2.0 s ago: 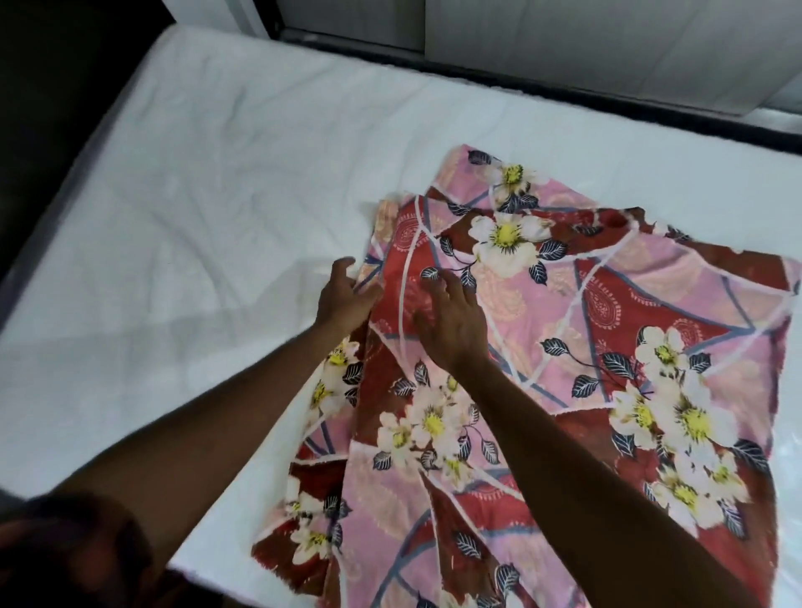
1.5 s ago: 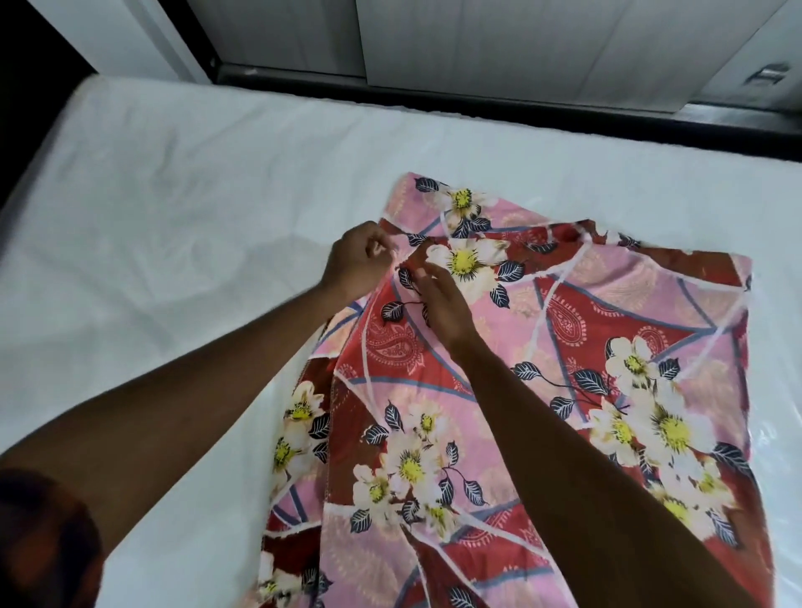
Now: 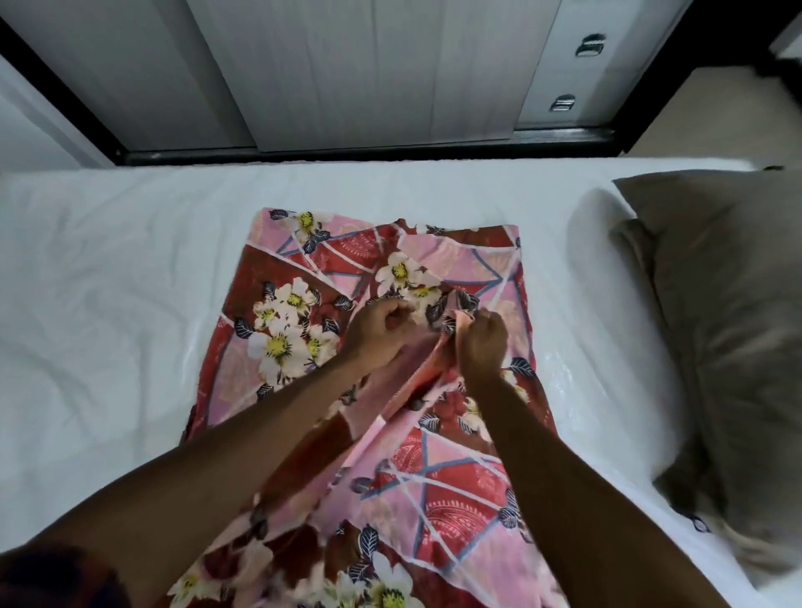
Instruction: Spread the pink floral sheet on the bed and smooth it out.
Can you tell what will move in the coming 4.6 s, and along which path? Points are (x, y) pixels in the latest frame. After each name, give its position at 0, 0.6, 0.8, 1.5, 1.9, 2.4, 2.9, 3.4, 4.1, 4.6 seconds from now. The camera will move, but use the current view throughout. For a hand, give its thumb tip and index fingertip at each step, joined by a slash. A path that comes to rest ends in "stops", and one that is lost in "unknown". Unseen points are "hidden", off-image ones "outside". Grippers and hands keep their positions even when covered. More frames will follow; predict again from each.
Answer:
pink floral sheet: (370, 420) (420, 419) (412, 411) (409, 410) (415, 417) (407, 404) (331, 419) (335, 423) (370, 371) (389, 362)
left hand: (416, 321)/(416, 309) (403, 396)/(395, 361) (395, 457)/(383, 411) (384, 531)/(372, 461) (425, 402)/(408, 359) (392, 352)/(414, 321) (238, 397)/(258, 355) (318, 370)/(317, 335) (366, 312)/(335, 294) (400, 323)/(383, 295)
right hand: (479, 313)/(469, 323) (493, 372)/(518, 349) (404, 488)/(428, 434) (551, 497)/(568, 457) (476, 412)/(491, 367) (462, 350)/(467, 356) (419, 340)/(424, 329) (445, 324)/(477, 314) (517, 277)/(539, 256) (592, 264)/(597, 256)

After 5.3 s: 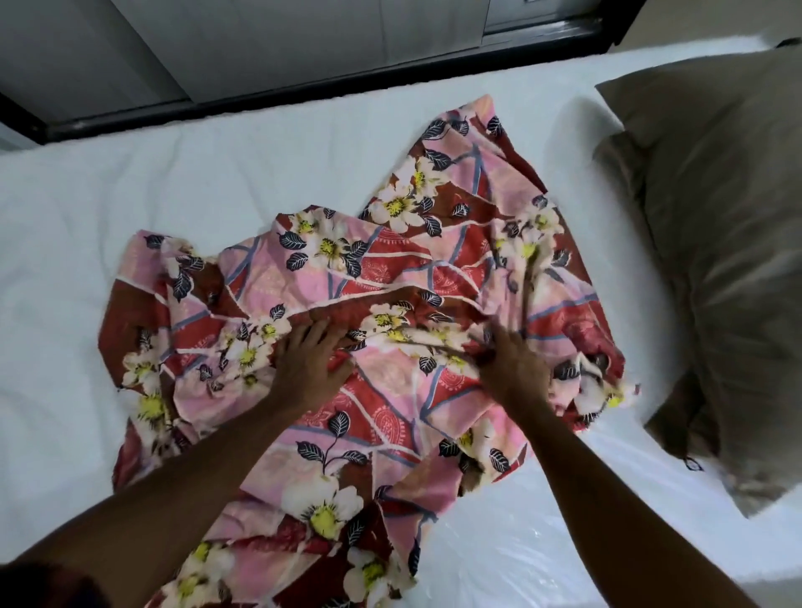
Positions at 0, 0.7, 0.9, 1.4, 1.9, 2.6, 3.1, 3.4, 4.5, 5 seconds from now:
pink floral sheet: (357, 370) (361, 434) (372, 422) (387, 396) (387, 400) (361, 389) (284, 365) (247, 369) (252, 403) (246, 496)
left hand: (351, 361)/(339, 331) (346, 352)/(343, 324) (352, 336)/(342, 309) (367, 331)/(341, 290) (287, 400)/(252, 375) (220, 447)/(205, 411) (153, 296)/(151, 252) (189, 250)/(182, 207) (334, 565)/(351, 531) outside
right hand: (469, 352)/(490, 329) (463, 315)/(491, 270) (532, 286)/(555, 242) (504, 318)/(520, 301) (443, 366)/(455, 335) (392, 355)/(400, 336) (262, 440)/(278, 444) (198, 401)/(212, 403) (421, 427)/(423, 416) outside

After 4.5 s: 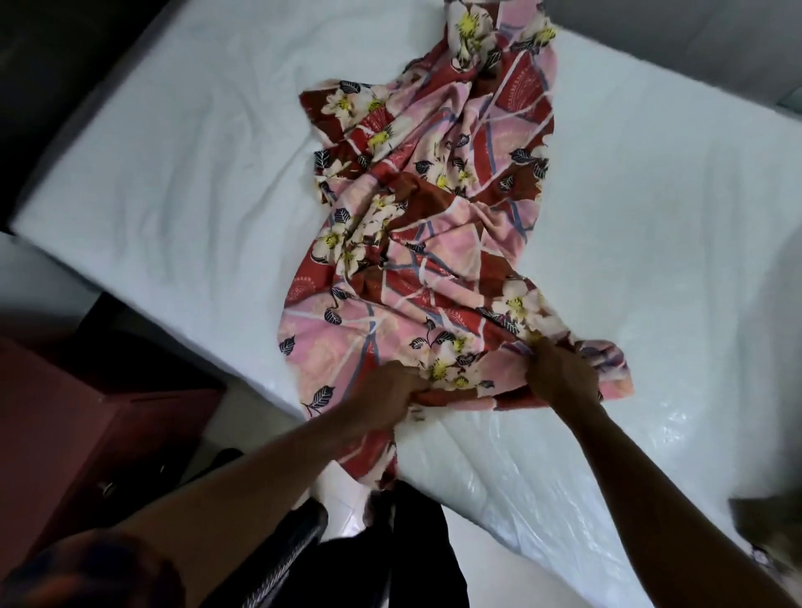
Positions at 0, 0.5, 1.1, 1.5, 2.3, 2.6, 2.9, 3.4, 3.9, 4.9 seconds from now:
pink floral sheet: (426, 244) (390, 300) (402, 250) (414, 229) (364, 168) (371, 169) (378, 176) (355, 157) (340, 150) (298, 168)
left hand: (405, 399)/(429, 388) (237, 483)/(261, 459) (272, 300)/(275, 288) (313, 241)/(309, 256) (270, 15)/(271, 13) (288, 118)/(271, 104) (277, 132)/(280, 125) (251, 55)/(245, 36) (215, 187)/(208, 192) (178, 305)/(166, 297)
right hand: (536, 357)/(537, 352) (363, 512)/(379, 520) (376, 282)/(373, 282) (353, 189)/(355, 159) (327, 23)/(334, 28) (375, 69)/(381, 39) (386, 70)/(395, 72) (366, 38)/(370, 6) (254, 182)/(260, 170) (189, 282)/(178, 283)

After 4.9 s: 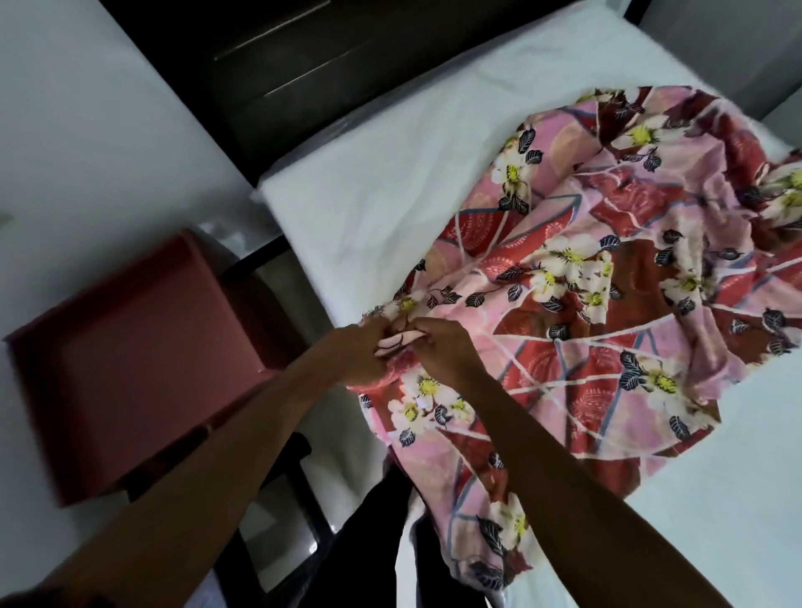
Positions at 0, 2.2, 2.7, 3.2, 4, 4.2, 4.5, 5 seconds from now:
pink floral sheet: (589, 301) (593, 396) (615, 394) (609, 334) (629, 342) (651, 335) (658, 334) (674, 348)
right hand: (417, 343)/(402, 335) outside (698, 477)/(719, 454) (741, 326)/(744, 303) outside outside outside outside

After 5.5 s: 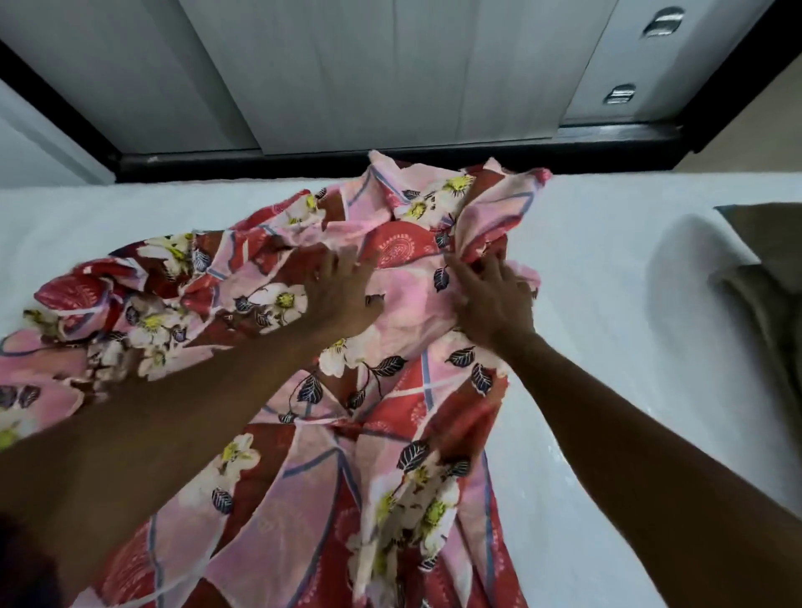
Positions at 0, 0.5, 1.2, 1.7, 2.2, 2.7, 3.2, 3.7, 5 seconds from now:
pink floral sheet: (313, 389) (350, 372) (338, 416) (373, 450) (397, 495) (374, 544) (388, 604) outside (205, 582)
left hand: (383, 304)/(373, 251) (389, 291)/(374, 248) (425, 403)/(410, 377) (437, 388)/(409, 366) (557, 558)/(537, 496) outside outside outside outside
right hand: (458, 301)/(454, 262) (647, 213)/(656, 189) (497, 459)/(497, 452) (788, 546)/(788, 518) outside outside outside outside outside

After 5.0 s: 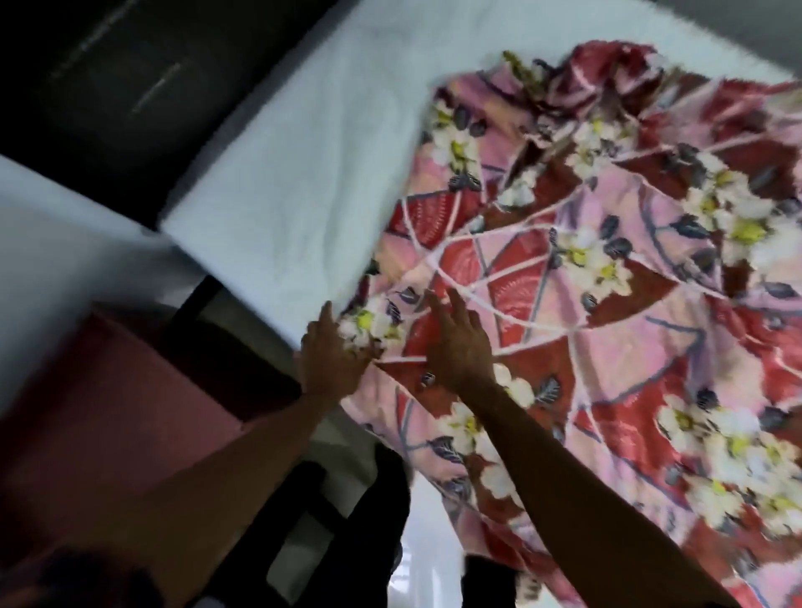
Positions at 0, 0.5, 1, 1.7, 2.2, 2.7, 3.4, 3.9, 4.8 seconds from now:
pink floral sheet: (614, 320) (539, 291) (477, 261) (322, 215) (364, 213) (362, 211) (346, 207) (336, 209) (336, 219)
left hand: (376, 347)/(330, 313) (369, 347)/(361, 356) (285, 314)/(265, 323) (114, 250)/(105, 238) (179, 232)/(159, 212) (185, 206)/(180, 177) (185, 182)/(180, 182) (230, 258)/(226, 263) (216, 259)/(213, 254)
right hand: (436, 345)/(431, 297) (395, 316)/(377, 297) (332, 267)/(324, 258) (185, 195)/(173, 183) (258, 184)/(253, 173) (251, 183)/(256, 184) (229, 132)/(235, 135) (235, 119)/(236, 122) (234, 172)/(235, 166)

